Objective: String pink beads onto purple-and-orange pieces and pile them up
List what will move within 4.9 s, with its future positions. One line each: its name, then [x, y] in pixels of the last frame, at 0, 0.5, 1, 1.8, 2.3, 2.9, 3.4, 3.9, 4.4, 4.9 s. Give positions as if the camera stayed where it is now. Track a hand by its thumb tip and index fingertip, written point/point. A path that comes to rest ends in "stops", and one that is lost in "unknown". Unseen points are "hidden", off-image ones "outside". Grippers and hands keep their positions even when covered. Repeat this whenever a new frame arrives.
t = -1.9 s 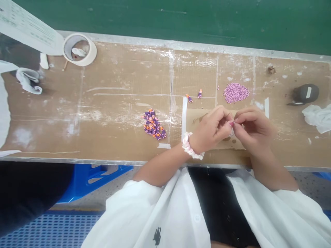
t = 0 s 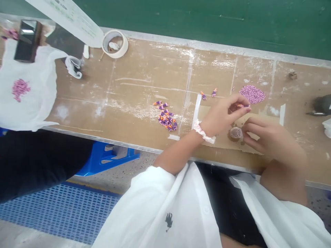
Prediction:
purple-and-orange piece: [243, 107] [234, 99] [247, 112] [246, 116] [240, 105] [211, 79] stops
pink bead: [242, 130] [240, 131] [256, 121] [251, 123] hidden hidden hidden hidden hidden hidden
left hand: [253, 108]/[250, 109] [239, 102]/[235, 103] [257, 115]/[246, 121] [260, 120]/[244, 124] [248, 107]/[238, 110] [225, 90]/[217, 72] [227, 93]/[225, 83] [227, 93]/[227, 87] [226, 95]/[227, 88] [226, 95]/[228, 89]
right hand: [244, 133]/[249, 139] [242, 133]/[244, 139] [258, 122]/[259, 127] [254, 125]/[252, 128] [252, 117]/[251, 116] [264, 102]/[264, 108] [279, 98]/[283, 108] [273, 101]/[266, 100] [269, 106]/[264, 104] [269, 105]/[262, 103]

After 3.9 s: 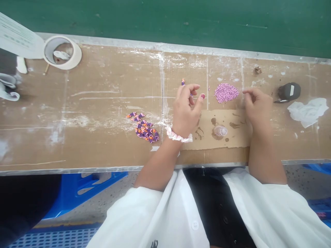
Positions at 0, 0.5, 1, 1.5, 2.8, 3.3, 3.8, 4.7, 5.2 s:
pink bead: hidden hidden hidden [238, 95] [227, 111] [226, 113] [224, 110] [228, 111] [229, 114]
left hand: [202, 96]/[201, 89] [202, 97]/[202, 91] [202, 97]/[203, 92] [203, 97]/[204, 93] [230, 113]/[224, 116] [232, 113]/[225, 117] [230, 109]/[222, 114] [231, 112]/[225, 117] [228, 117]/[228, 119]
right hand: [246, 96]/[240, 96] [244, 101]/[239, 100] [243, 100]/[237, 99] [243, 99]/[237, 96] [228, 112]/[227, 113] [227, 116]/[227, 115] [235, 111]/[236, 110] [227, 114]/[227, 114] [228, 116]/[231, 116]

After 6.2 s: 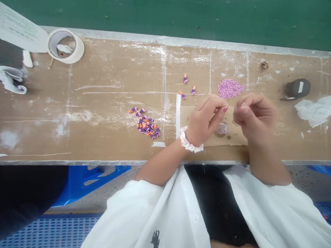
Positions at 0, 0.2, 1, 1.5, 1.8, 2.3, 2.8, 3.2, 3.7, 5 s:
purple-and-orange piece: hidden hidden hidden hidden hidden [141, 111] [185, 99] [213, 99] [217, 104] [222, 113]
pink bead: [228, 107] [228, 107] [233, 113] [232, 114] [240, 113] [236, 117] [226, 126] [224, 127] [237, 118] [228, 120]
left hand: [227, 108]/[227, 111] [226, 109]/[228, 112] [230, 114]/[232, 116] [228, 116]/[232, 114] [216, 108]/[214, 101] [147, 113]/[142, 113] [185, 101]/[185, 99] [221, 97]/[218, 98] [227, 104]/[220, 107] [234, 118]/[221, 117]
right hand: [242, 108]/[243, 111] [249, 104]/[246, 111] [231, 115]/[233, 115] [233, 115]/[233, 117] [239, 113]/[241, 117] [239, 117]/[240, 124] [229, 128]/[233, 133] [226, 128]/[232, 134] [238, 118]/[240, 123] [232, 122]/[231, 126]

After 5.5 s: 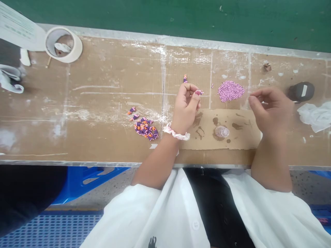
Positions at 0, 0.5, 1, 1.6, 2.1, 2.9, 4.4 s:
purple-and-orange piece: [199, 92] [187, 87] stops
pink bead: hidden hidden [240, 97] [229, 112] [226, 116] [231, 118] [229, 118]
left hand: [200, 89]/[197, 92] [194, 91]/[192, 83] [197, 95]/[198, 92] [233, 116]/[229, 116] [233, 114]/[224, 118] [233, 118]/[229, 121] [233, 116]/[225, 119]
right hand: [251, 98]/[250, 98] [244, 98]/[242, 98] [240, 99]/[241, 101] [229, 114]/[233, 115] [227, 118]/[226, 119] [230, 119]/[232, 119] [228, 120]/[232, 121]

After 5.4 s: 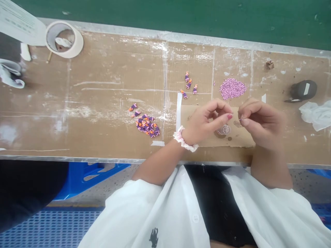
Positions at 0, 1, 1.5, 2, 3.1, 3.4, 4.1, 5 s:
purple-and-orange piece: hidden hidden hidden [166, 114] [189, 115] [198, 115] [225, 116] [226, 123]
pink bead: [241, 121] [232, 128] [229, 130] [228, 129] [230, 124] [233, 128] [236, 131] [229, 129]
left hand: [237, 117]/[230, 117] [222, 112]/[220, 114] [148, 121]/[150, 121] [161, 110]/[160, 113] [176, 125]/[176, 130] [198, 114]/[195, 118] [233, 112]/[225, 120] [236, 123]/[221, 127]
right hand: [239, 119]/[245, 124] [232, 130]/[237, 133] [230, 130]/[235, 133] [229, 124]/[235, 129] [233, 120]/[236, 126] [233, 126]/[236, 132] [234, 131]/[238, 135] [231, 130]/[231, 135]

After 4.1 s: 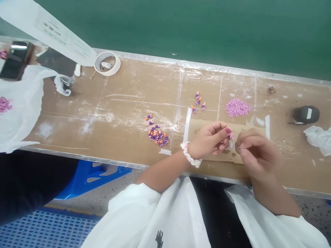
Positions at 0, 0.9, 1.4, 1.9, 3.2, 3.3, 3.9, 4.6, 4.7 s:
purple-and-orange piece: [230, 133] [230, 139] [229, 139] [228, 137] [194, 99] stops
pink bead: [239, 147] [234, 145] [233, 144] [232, 141] hidden hidden hidden hidden hidden
pink bead: hidden hidden hidden hidden [235, 119] [235, 118] [241, 116] [228, 129] [228, 129]
left hand: [237, 130]/[229, 136] [240, 140]/[226, 142] [238, 139]/[226, 142] [238, 136]/[226, 140] [208, 108]/[205, 104] [207, 108]/[205, 104] [224, 123]/[223, 121] [232, 130]/[226, 134] [231, 130]/[226, 134]
right hand: [238, 147]/[241, 151] [235, 146]/[235, 150] [233, 145]/[235, 150] [234, 142]/[235, 147] [237, 120]/[233, 121] [238, 120]/[235, 120] [240, 118]/[239, 120] [235, 126]/[241, 127] [237, 125]/[242, 127]

